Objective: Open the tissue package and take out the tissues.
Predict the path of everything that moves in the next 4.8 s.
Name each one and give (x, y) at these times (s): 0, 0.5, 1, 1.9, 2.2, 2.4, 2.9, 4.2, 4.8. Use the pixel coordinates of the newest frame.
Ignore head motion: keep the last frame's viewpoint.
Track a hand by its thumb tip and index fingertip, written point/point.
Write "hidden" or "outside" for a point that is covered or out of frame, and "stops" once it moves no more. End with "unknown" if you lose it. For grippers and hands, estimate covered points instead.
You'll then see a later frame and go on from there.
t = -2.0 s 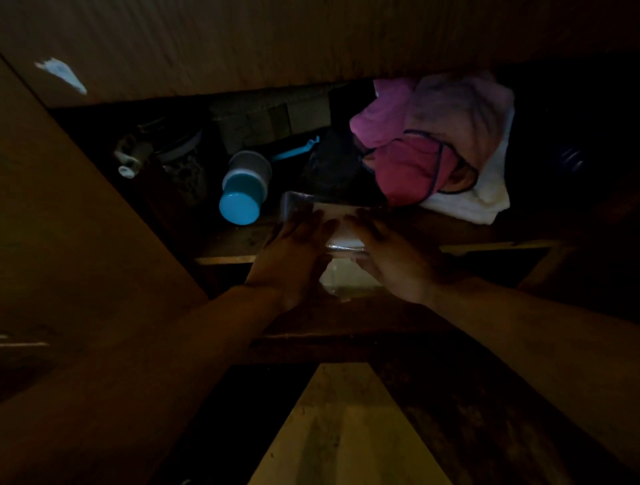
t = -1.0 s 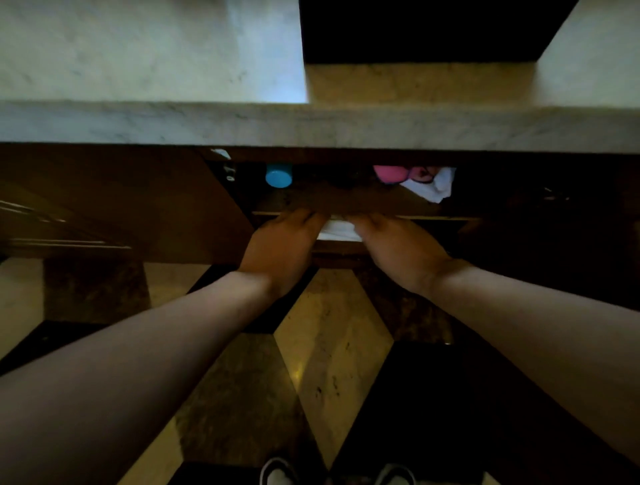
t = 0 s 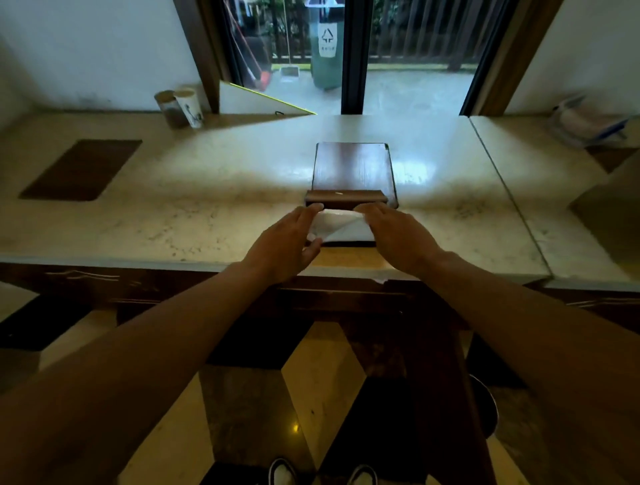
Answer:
clear plastic zip bag: (340, 226) (346, 217) (328, 208) (339, 212) (342, 206) (340, 200) (344, 209) stops
stack of white tissues: (340, 228) (349, 219) (325, 211) (338, 216) (342, 209) (340, 203) (351, 215) (341, 220) (344, 217)
left hand: (319, 239)/(320, 206) (301, 209)/(306, 204) (310, 180)/(311, 182) (340, 205)/(344, 203) (331, 192)/(327, 184) (325, 179)/(321, 182) (336, 199)/(345, 216) (337, 212)/(341, 215) (333, 215)/(326, 230)
right hand: (377, 227)/(358, 206) (382, 214)/(370, 208) (352, 219)/(349, 222) (345, 210)/(344, 207) (353, 204)/(352, 204) (351, 201)/(350, 202) (341, 203)/(341, 207) (338, 214)/(343, 213) (362, 200)/(364, 199)

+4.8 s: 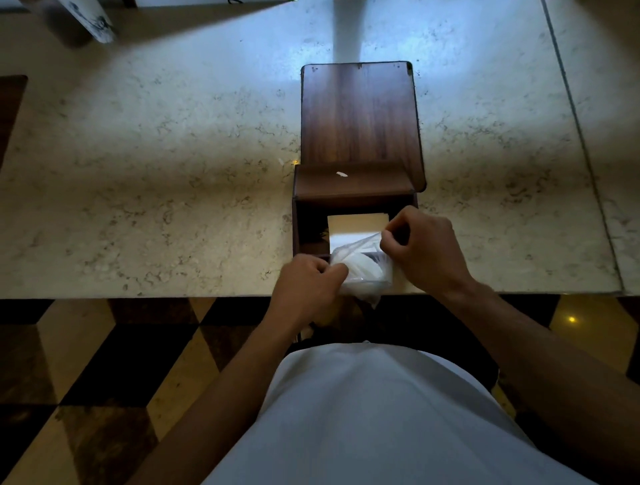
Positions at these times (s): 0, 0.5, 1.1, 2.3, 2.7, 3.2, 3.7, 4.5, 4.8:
clear plastic zip bag: (361, 268) (359, 267) (350, 258) (349, 278) (348, 283) (343, 281) (289, 271) (245, 241) (248, 245)
stack of white tissues: (360, 272) (358, 271) (349, 260) (326, 279) (331, 286) (331, 281) (337, 260) (314, 238) (314, 237)
left hand: (341, 265)/(332, 294) (340, 265)/(333, 290) (355, 271)/(354, 301) (320, 271)/(321, 263) (328, 276)/(327, 270) (301, 271)/(309, 267) (249, 269)/(256, 269) (239, 269)/(242, 273) (246, 284)/(252, 305)
right hand: (385, 231)/(389, 232) (375, 238)/(377, 231) (356, 271)/(357, 263) (374, 280)/(365, 271) (359, 280)/(358, 279) (352, 274)/(359, 276) (358, 253)/(358, 244) (328, 236)/(332, 229) (333, 234)/(334, 228)

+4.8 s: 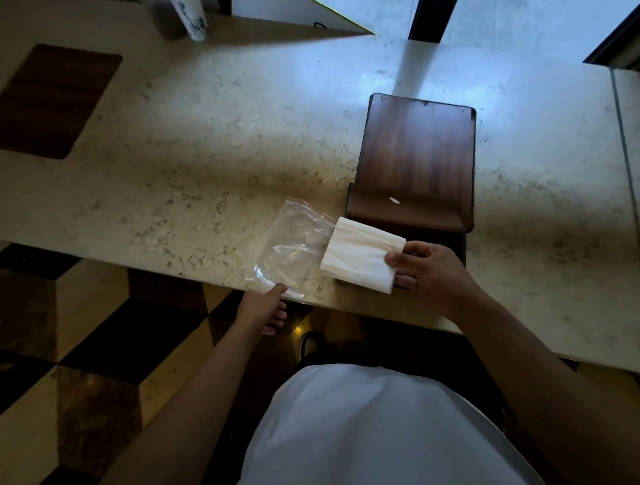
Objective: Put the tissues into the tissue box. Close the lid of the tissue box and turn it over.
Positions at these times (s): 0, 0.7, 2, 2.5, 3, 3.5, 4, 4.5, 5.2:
clear plastic zip bag: (292, 249) (335, 229) stops
stack of white tissues: (362, 255) (390, 280) (400, 259) (402, 259) (402, 257) (402, 257) (402, 257) hidden hidden
brown wooden tissue box with hinged lid: (408, 230) (408, 230) (408, 230) (408, 230) (403, 240) (406, 234) (411, 248) (408, 252) (407, 253)
left hand: (285, 286)/(285, 307) (379, 273)/(378, 264) (383, 247)/(377, 251) (384, 240)/(374, 246) (350, 195)/(346, 198) (350, 178)/(351, 182) (345, 200)/(342, 205) (340, 242)/(338, 243) (338, 245)/(338, 246)
right hand: (387, 256)/(386, 250) (422, 281)/(416, 272) (438, 255)/(434, 250) (441, 247)/(440, 253) (463, 212)/(460, 220) (470, 198)/(466, 206) (486, 224)/(481, 228) (475, 265)/(472, 269) (476, 267)/(471, 282)

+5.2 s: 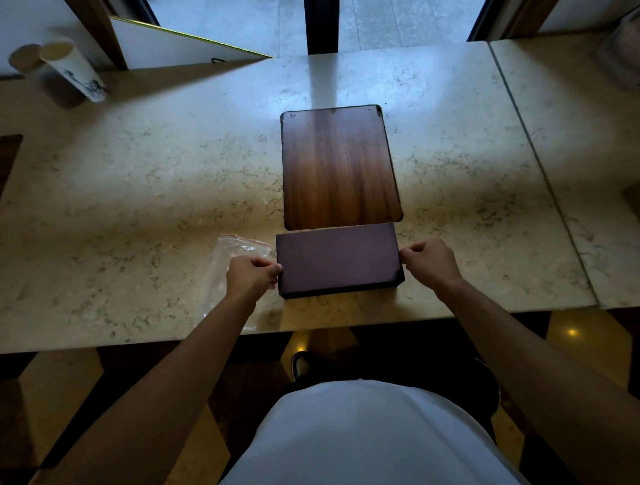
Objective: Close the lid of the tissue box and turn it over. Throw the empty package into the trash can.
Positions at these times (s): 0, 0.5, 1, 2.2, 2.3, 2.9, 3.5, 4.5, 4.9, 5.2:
clear plastic zip bag: (224, 266) (224, 266) (224, 266) (224, 266) (224, 266) (224, 266) (224, 266) (178, 290) (161, 288) (186, 276)
left hand: (276, 268)/(275, 270) (282, 251)/(289, 269) (265, 217)/(285, 254) (281, 266)/(278, 248) (281, 266)/(278, 248) (281, 260)/(274, 246) (225, 258)/(216, 242) (205, 287)/(204, 286) (192, 273)/(194, 273) (216, 256)/(215, 257)
right hand: (407, 254)/(407, 269) (401, 223)/(392, 256) (403, 196)/(391, 238) (398, 256)/(405, 233) (398, 257)/(405, 234) (397, 257)/(403, 233) (311, 245)/(318, 220) (253, 271)/(256, 256) (249, 259)/(249, 258) (280, 245)/(279, 240)

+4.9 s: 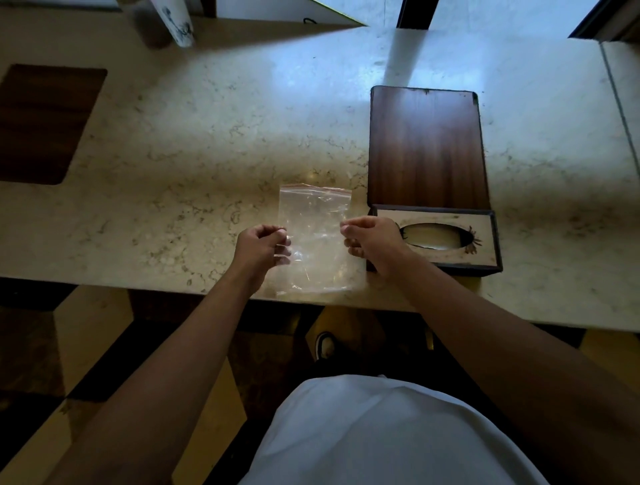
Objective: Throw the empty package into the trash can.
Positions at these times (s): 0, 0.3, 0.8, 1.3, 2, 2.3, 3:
clear plastic zip bag: (315, 240) (355, 229) (533, 263) outside outside (595, 427) (518, 399)
left hand: (283, 234)/(285, 234) (314, 221)/(314, 221) (443, 229)/(471, 230) outside (639, 406)/(639, 406) (557, 395)/(553, 393) (506, 387)/(499, 379)
right hand: (345, 229)/(343, 228) (385, 220)/(382, 214) (528, 256)/(527, 248) outside outside (563, 440)/(568, 440) (503, 405)/(497, 405)

